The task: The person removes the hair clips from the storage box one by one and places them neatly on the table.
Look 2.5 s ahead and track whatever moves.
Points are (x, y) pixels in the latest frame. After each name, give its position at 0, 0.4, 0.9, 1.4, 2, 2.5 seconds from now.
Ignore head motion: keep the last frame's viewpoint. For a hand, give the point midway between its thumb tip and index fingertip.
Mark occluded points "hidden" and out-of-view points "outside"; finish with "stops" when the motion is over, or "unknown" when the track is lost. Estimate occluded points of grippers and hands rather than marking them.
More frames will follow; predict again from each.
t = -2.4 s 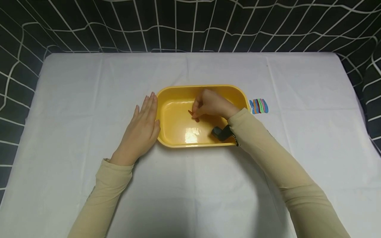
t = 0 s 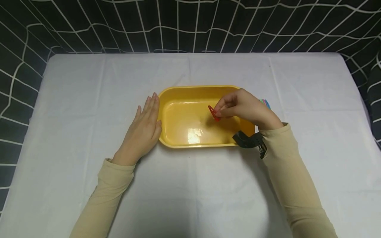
red hair clip: (214, 113) (227, 114) (241, 115) (255, 113) (273, 108) (272, 106)
right hand: (222, 114) (233, 116) (247, 116) (260, 114) (274, 109) (273, 107)

